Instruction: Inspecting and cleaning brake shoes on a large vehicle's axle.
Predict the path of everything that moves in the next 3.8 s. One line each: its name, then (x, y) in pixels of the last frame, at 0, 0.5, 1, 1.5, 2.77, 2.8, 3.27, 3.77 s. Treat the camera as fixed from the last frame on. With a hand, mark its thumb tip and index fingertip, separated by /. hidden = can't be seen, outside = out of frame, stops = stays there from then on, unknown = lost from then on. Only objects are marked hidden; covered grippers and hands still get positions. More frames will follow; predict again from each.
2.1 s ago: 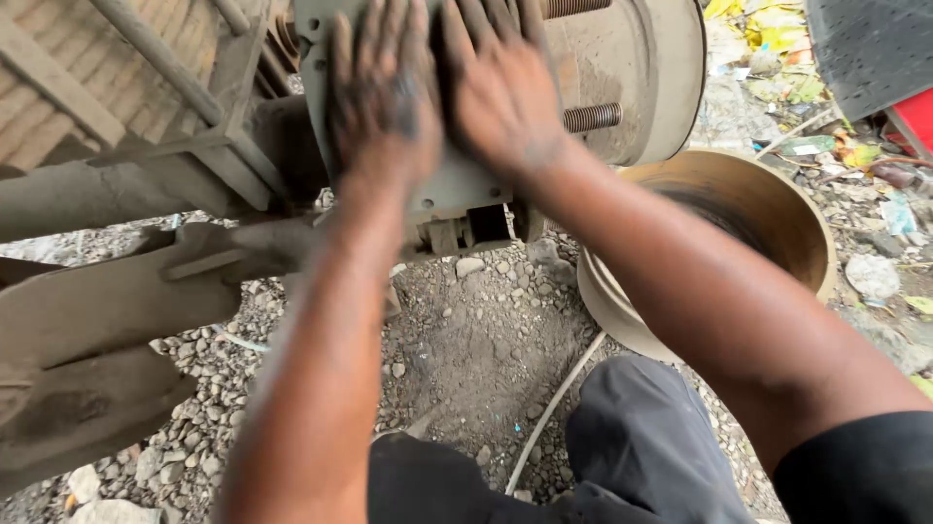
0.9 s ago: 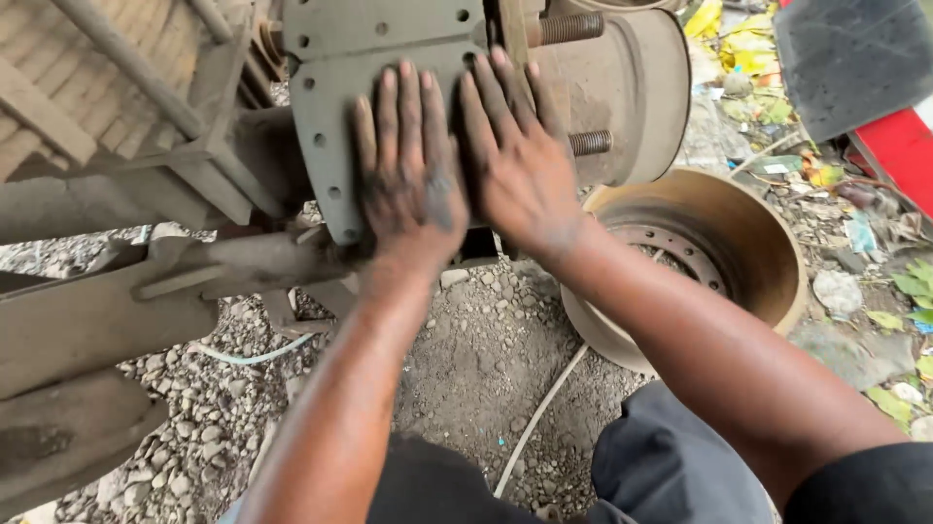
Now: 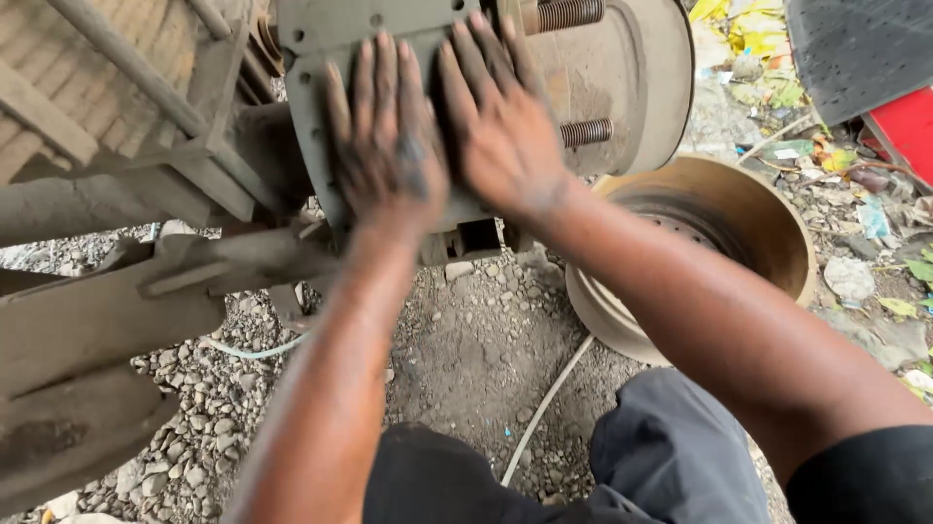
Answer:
grey sandpaper sheet: (436, 114) (439, 169) (416, 47) (412, 47) (411, 182) (405, 171) (379, 154) hidden
left hand: (421, 90)/(396, 34) (421, 153)/(406, 99) (395, 43)/outside (387, 57)/outside (394, 181)/(373, 126) (387, 164)/(367, 107) (369, 159)/(344, 101) (320, 75)/outside
right hand: (451, 101)/(446, 38) (459, 167)/(441, 102) (437, 48)/outside (444, 60)/outside (434, 188)/(414, 125) (429, 173)/(408, 109) (406, 164)/(385, 95) (366, 41)/(362, 20)

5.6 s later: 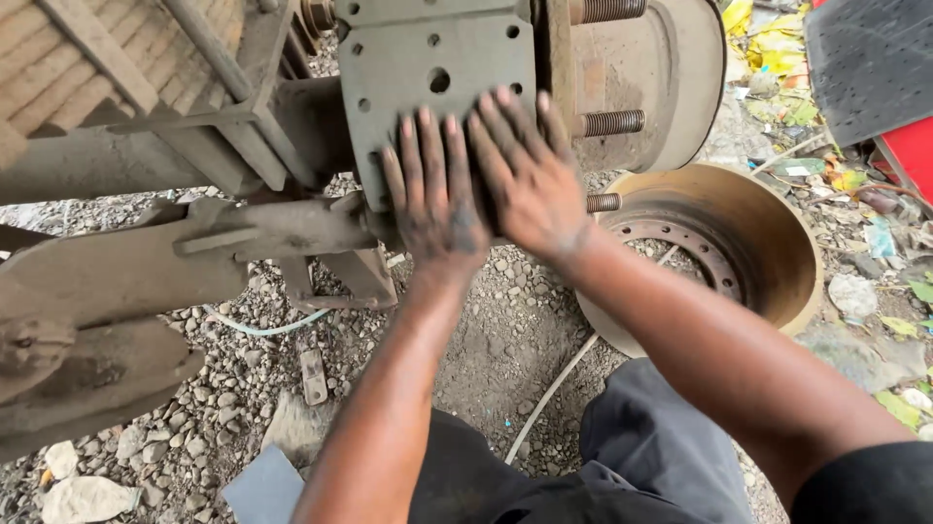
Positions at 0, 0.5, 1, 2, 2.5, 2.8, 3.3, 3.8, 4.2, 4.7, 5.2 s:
grey sandpaper sheet: (472, 172) (490, 127) (488, 134) (482, 146) (456, 130) (440, 120) (416, 155) (431, 142) (443, 132) (466, 129) hidden
left hand: (461, 172)/(444, 121) (471, 125)/(462, 61) (452, 47)/outside (461, 129)/(458, 77) (412, 44)/(394, 3) (420, 113)/(410, 56) (399, 138)/(386, 87) (361, 53)/(352, 4) (420, 124)/(405, 71) (430, 123)/(422, 59) (417, 20)/outside
right hand: (490, 170)/(479, 113) (501, 127)/(499, 82) (500, 20)/(499, 11) (499, 140)/(493, 84) unknown

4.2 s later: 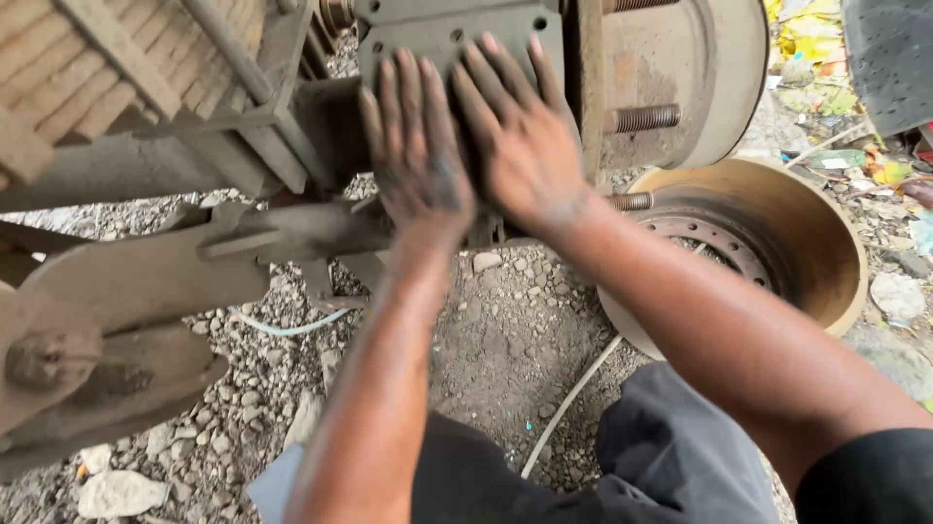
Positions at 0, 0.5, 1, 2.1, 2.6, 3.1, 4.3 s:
grey sandpaper sheet: (459, 119) (483, 116) hidden (484, 134) (491, 58) hidden (454, 125)
left hand: (436, 111)/(421, 56) (446, 111)/(439, 44) (433, 3)/outside (469, 131)/(453, 77) (465, 22)/outside (439, 34)/outside (431, 124)/(418, 70)
right hand: (482, 119)/(463, 59) (497, 111)/(481, 48) unknown

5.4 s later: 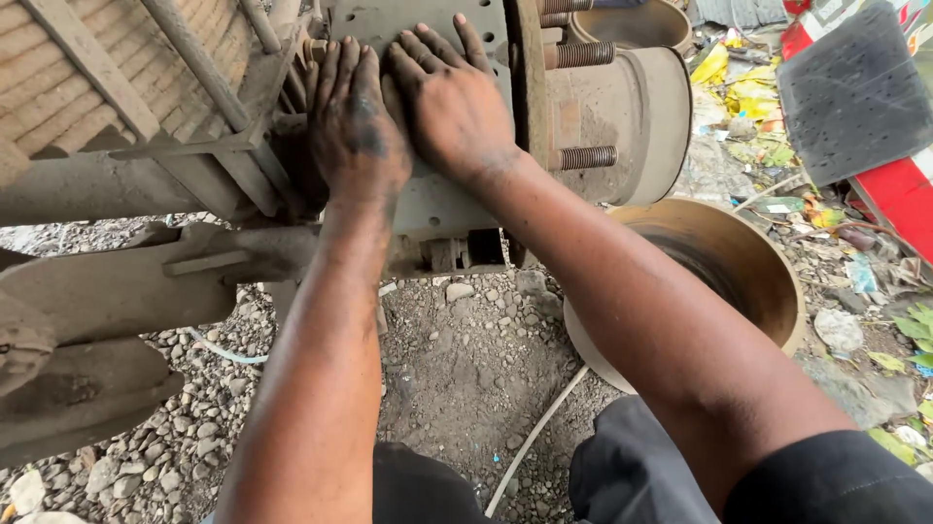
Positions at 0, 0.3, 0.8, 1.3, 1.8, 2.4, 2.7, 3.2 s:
grey sandpaper sheet: (394, 96) (395, 99) (395, 96) (393, 94) (390, 91) (401, 100) (404, 105) (410, 107)
right hand: (399, 81)/(398, 43) (403, 87)/(403, 50) (407, 88)/(406, 49) (403, 85)/(404, 48) (404, 85)/(405, 47) (421, 112)/(409, 68) (462, 255)/(462, 216) (509, 295)/(516, 259)

